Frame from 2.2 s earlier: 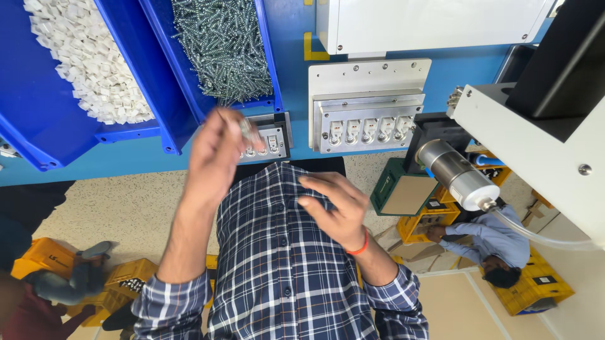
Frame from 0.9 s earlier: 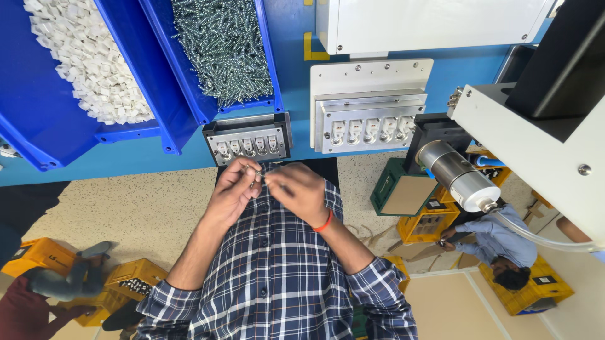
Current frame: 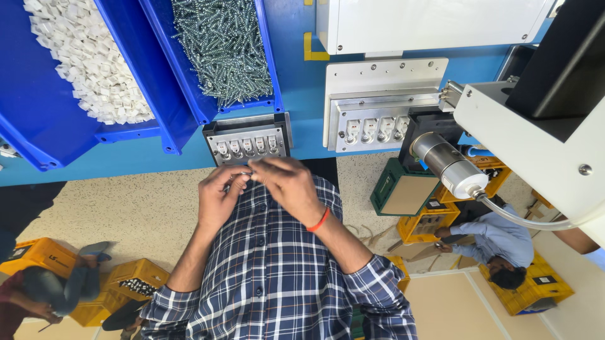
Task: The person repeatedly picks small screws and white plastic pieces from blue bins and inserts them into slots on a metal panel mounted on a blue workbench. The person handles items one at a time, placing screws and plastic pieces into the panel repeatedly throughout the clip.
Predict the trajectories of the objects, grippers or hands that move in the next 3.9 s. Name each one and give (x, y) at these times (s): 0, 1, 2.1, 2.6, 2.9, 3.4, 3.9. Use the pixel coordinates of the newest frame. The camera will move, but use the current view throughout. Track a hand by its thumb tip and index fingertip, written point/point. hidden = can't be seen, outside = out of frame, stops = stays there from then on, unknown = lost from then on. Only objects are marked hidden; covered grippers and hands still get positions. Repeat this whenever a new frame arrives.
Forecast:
bunch of small screws: (240, 177) (218, 171) (231, 178) (219, 175) (197, 166) (202, 173) (223, 172)
left hand: (246, 176)/(248, 169) (225, 172)/(227, 157) (231, 181)/(231, 167) (229, 174)/(227, 163) (205, 165)/(201, 156) (204, 173)/(202, 166) (223, 170)/(227, 163)
right hand: (258, 175)/(256, 162) (265, 157)/(263, 148) (245, 189)/(242, 183) (245, 191)/(238, 180) (250, 173)/(249, 167) (250, 154)/(250, 152) (237, 183)/(234, 179)

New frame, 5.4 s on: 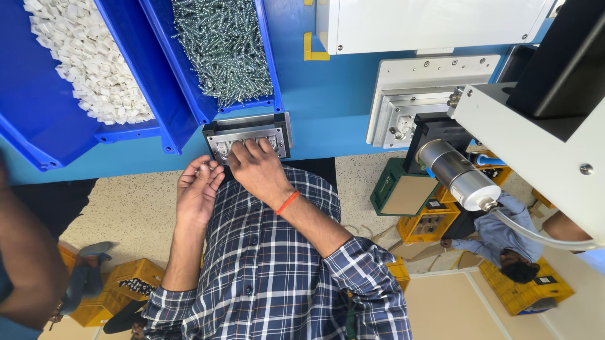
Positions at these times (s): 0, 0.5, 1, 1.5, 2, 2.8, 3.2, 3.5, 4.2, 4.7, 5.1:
bunch of small screws: (206, 167) (214, 169) (184, 176) hidden hidden hidden hidden hidden hidden hidden hidden
handful of white plastic pieces: hidden hidden hidden hidden hidden (164, 184) (205, 192) (206, 181) (218, 176) (234, 171) (240, 168)
left hand: (204, 166)/(207, 158) (212, 167)/(217, 160) (185, 176)/(186, 165) (159, 122)/(113, 98) (112, 56)/(109, 49) (147, 173)/(157, 171) (202, 189)/(211, 181) (205, 179)/(214, 171) (221, 176)/(225, 170) (227, 170)/(239, 170) (238, 168)/(250, 165)
right hand: (239, 160)/(239, 156) (229, 179)/(225, 175) (227, 160)/(225, 154) (234, 177)/(237, 168) (251, 184)/(255, 174) (208, 218)/(209, 198) (216, 201)/(219, 188) (254, 172)/(250, 166) (272, 147)/(271, 140) (264, 157)/(265, 146) (257, 164)/(253, 157)

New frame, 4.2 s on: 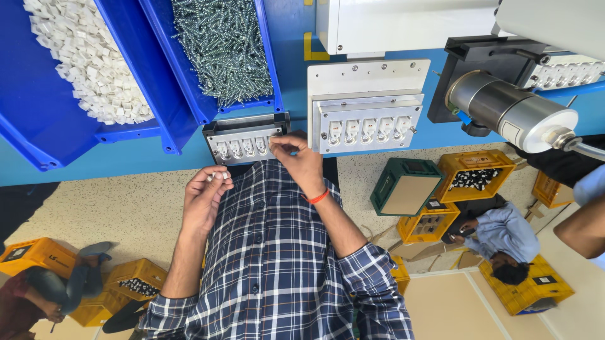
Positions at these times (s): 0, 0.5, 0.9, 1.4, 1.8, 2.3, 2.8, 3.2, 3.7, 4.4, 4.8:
handful of white plastic pieces: (217, 176) (233, 171) (239, 167) (221, 171) (221, 175) (225, 173) (219, 169) (215, 173) (219, 170) (199, 173) (199, 171)
left hand: (220, 175)/(224, 169) (227, 169)/(238, 170) (238, 168)/(250, 164) (218, 171)/(226, 163) (218, 173)/(224, 166) (233, 173)/(233, 168) (215, 171)/(222, 163) (214, 173)/(217, 167) (217, 172)/(221, 160) (191, 172)/(200, 170) (191, 170)/(201, 166)
right hand: (271, 147)/(271, 140) (264, 156)/(265, 145) (257, 164)/(254, 156) (260, 146)/(258, 142) (262, 142)/(256, 141) (240, 176)/(235, 170) (247, 149)/(244, 144) (243, 146)/(241, 143) (235, 164)/(230, 158) (235, 149)/(234, 152) (236, 150)/(235, 151)

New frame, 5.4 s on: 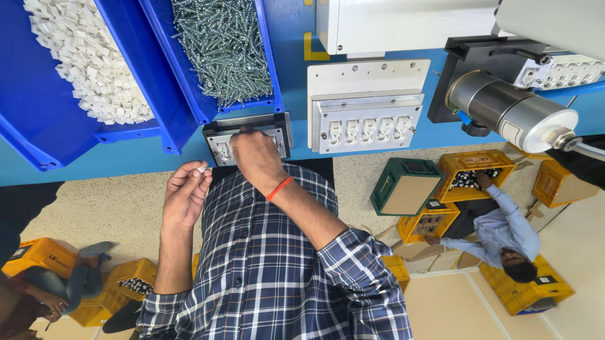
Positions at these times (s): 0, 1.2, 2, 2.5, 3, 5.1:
five-slot metal plate: (227, 147) (227, 147) (227, 147) (227, 147) (227, 147) (243, 145)
left hand: (197, 172)/(199, 164) (205, 174)/(201, 170) (160, 161)/(161, 157) (211, 167)/(200, 153) (214, 160)/(201, 150) unknown
right hand: (238, 146)/(236, 150) (214, 184)/(206, 179) (221, 154)/(217, 151) (223, 152)/(222, 149) (240, 165)/(242, 154) (241, 148)/(227, 123)

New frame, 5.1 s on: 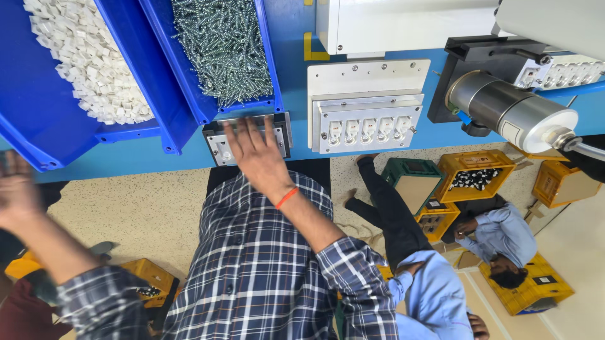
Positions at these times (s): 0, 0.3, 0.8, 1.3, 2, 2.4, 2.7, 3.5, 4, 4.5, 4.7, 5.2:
five-slot metal plate: (246, 146) (259, 175) (474, 130) hidden hidden hidden hidden hidden hidden hidden hidden hidden
five-slot metal plate: (369, 130) (369, 130) (385, 130) (260, 168) (257, 146) (251, 146) stops
five-slot metal plate: (536, 74) (536, 74) (536, 74) (468, 127) (363, 135) (372, 130) stops
bunch of small screws: hidden hidden hidden hidden hidden hidden hidden (226, 55) (213, 77) (216, 95) (231, 154) (232, 174)
right hand: (243, 149)/(228, 124) (276, 170)/(270, 154) (480, 128)/(490, 119) (473, 115)/(497, 93) (359, 152)/(357, 104) (412, 133)/(452, 76) (465, 84)/(515, 52) (425, 158)/(417, 150) (362, 176)/(361, 170) (308, 189)/(312, 176) (281, 180)/(286, 159) (254, 191)/(258, 180)

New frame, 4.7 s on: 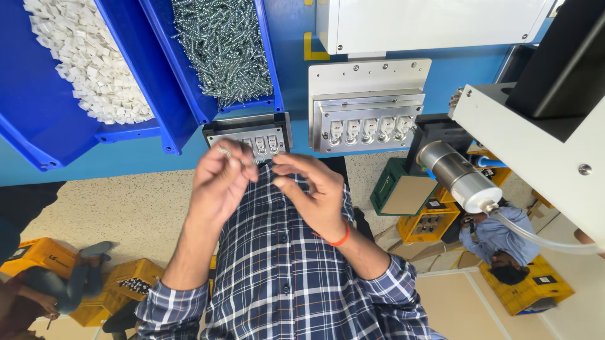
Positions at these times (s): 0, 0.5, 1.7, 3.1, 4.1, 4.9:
bunch of small screws: (228, 155) (229, 175) (207, 165) (211, 163) (226, 162) (202, 168)
left hand: (233, 159)/(237, 155) (234, 179)/(236, 172) (203, 169)/(206, 164) (208, 166)/(209, 164) (223, 165)/(225, 159) (198, 169)/(203, 166)
right hand: (279, 181)/(283, 159) (252, 192)/(256, 181) (269, 152)/(269, 144) (274, 150)/(272, 144) (240, 183)/(234, 176) (263, 154)/(261, 145)

